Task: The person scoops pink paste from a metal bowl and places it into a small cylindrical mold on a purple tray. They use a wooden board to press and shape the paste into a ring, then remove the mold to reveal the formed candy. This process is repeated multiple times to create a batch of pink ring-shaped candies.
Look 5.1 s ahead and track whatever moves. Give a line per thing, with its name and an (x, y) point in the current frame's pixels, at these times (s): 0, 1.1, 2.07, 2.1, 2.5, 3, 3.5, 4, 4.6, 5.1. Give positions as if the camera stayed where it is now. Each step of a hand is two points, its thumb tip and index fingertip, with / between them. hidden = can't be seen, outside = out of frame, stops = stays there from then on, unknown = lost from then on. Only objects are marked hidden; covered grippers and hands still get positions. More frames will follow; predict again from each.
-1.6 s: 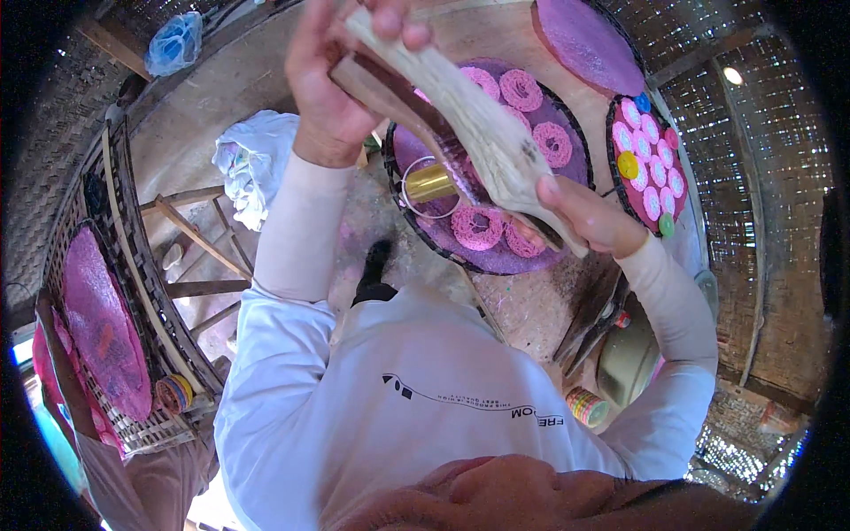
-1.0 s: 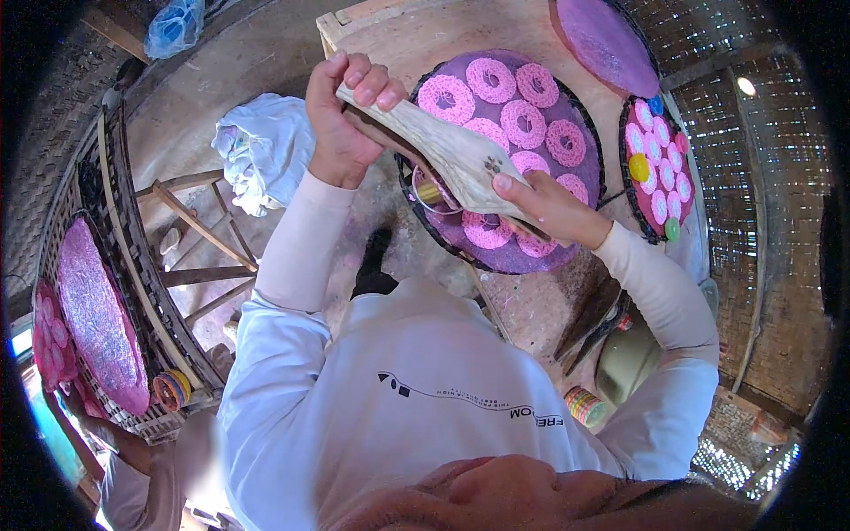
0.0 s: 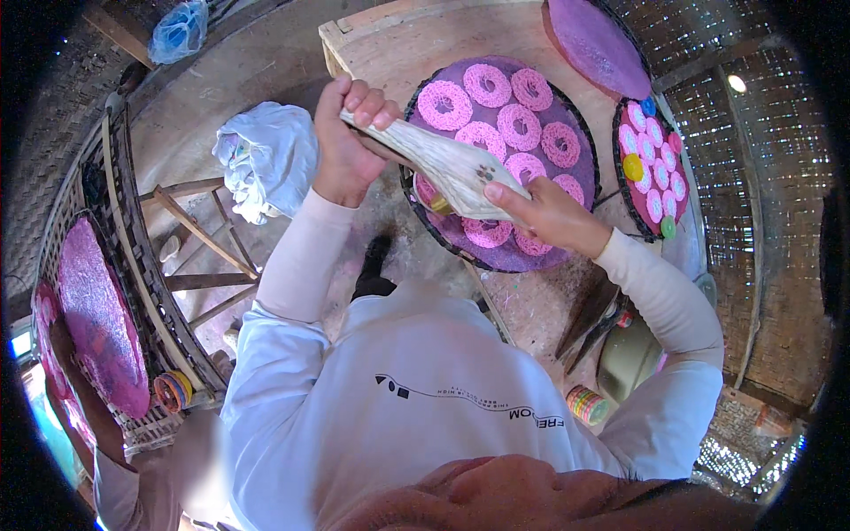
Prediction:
pale wooden press handle with plunger: (445, 166) (319, 73) (640, 298) (652, 322) (703, 384) (699, 457) (734, 264) (714, 238) (708, 207) (703, 212)
wooden press handle with brass cylinder: (420, 179) (331, 113) (638, 237) (644, 258) (652, 339) (655, 317) (690, 295) (663, 282) (686, 253) (688, 257)
thin white ring mold: (437, 186) (445, 182) (555, 302) stops
wooden-handled spatula with pink paste: hidden hidden (687, 454) (687, 454) (670, 429) (654, 408) (642, 393) (633, 378) (656, 386) (665, 372)
left hand: (340, 70)/(349, 101) (343, 100)/(330, 84) (654, 337)/(683, 332) (652, 340)/(679, 337) (656, 325)/(671, 319) (641, 348)/(660, 328) (726, 256)/(748, 241) (701, 240)/(719, 221) (705, 225)/(719, 204) (708, 230)/(718, 204)
right hand: (491, 194)/(523, 229) (446, 216)/(456, 132) (692, 326)/(695, 309) (716, 333)/(715, 314) (729, 355)/(751, 348) (718, 490)/(725, 492) (645, 405)/(648, 407) (634, 405)/(636, 403) (659, 384)/(659, 384) (659, 370)/(659, 373)

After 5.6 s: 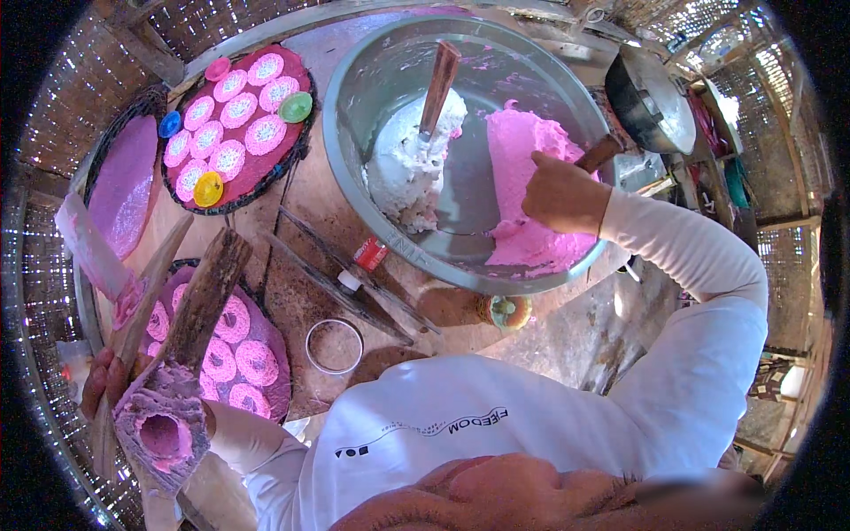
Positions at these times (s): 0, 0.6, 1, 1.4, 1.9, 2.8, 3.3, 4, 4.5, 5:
pale wooden press handle with plunger: (135, 305) (167, 290) (188, 208) (192, 253) (99, 253) (114, 213) (178, 317) (456, 361) (295, 435) (181, 374)
wooden press handle with brass cylinder: (166, 414) (193, 387) (277, 300) (301, 301) (173, 274) (185, 234) (96, 432) (207, 346) (282, 389) (185, 392)
wooden-handled spatula with pink paste: (574, 170) (563, 255) (554, 305) (499, 354) (426, 405) (380, 406) (607, 193) (600, 228) stops
left hand: (138, 385)/(110, 362) (190, 347)/(162, 320) (277, 288)/(253, 255) (301, 290)/(281, 263) (199, 270)/(162, 235) (143, 253)/(132, 218) (109, 413)/(81, 372) (235, 337)/(206, 315) (318, 406)/(285, 384) (200, 389)/(162, 374)
right hand: (543, 208)/(548, 208) (565, 262)/(567, 255) (602, 336)/(596, 297) (431, 358)/(422, 323) (450, 395)/(452, 370) (421, 383)/(409, 359) (592, 183)/(593, 178) (504, 336)/(410, 290) (340, 479)/(306, 363) (242, 422)/(239, 395)

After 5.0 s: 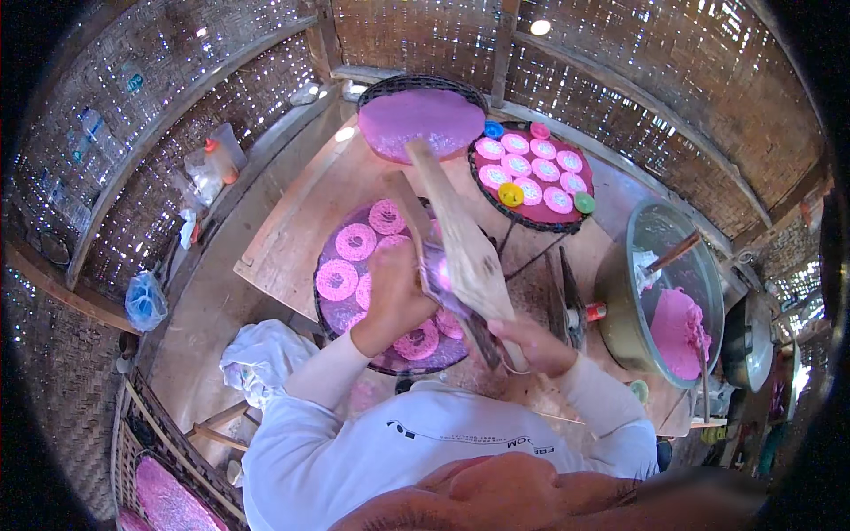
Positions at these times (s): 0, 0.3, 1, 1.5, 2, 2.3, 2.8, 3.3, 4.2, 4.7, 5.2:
pale wooden press handle with plunger: (467, 259) (377, 136) (399, 128) stops
wooden press handle with brass cylinder: (436, 272) (410, 137) (425, 126) stops
dark wooden press with red nozzle: (568, 308) (568, 308) (568, 308) (568, 308) (474, 278) (479, 289) (463, 289) (466, 265) (468, 238) (423, 258) (420, 258)
left hand: (441, 284)/(425, 244) (279, 276)/(281, 276) (293, 280)/(293, 286) (402, 257)/(395, 232) (372, 168)/(439, 156) (381, 202)/(414, 230) (388, 224)/(396, 253) (385, 196)/(394, 225) (400, 185)/(404, 202) (351, 202)/(355, 221) (342, 206)/(352, 226)
right hand: (488, 326)/(467, 316) (403, 176)/(424, 156) (531, 221)/(535, 210) (551, 348)/(590, 334) (527, 324)/(505, 316) (526, 289)/(508, 323) (505, 289)/(512, 328) (511, 270)/(516, 304) (502, 241)/(520, 278) (460, 251)/(483, 293) (456, 253)/(480, 284)

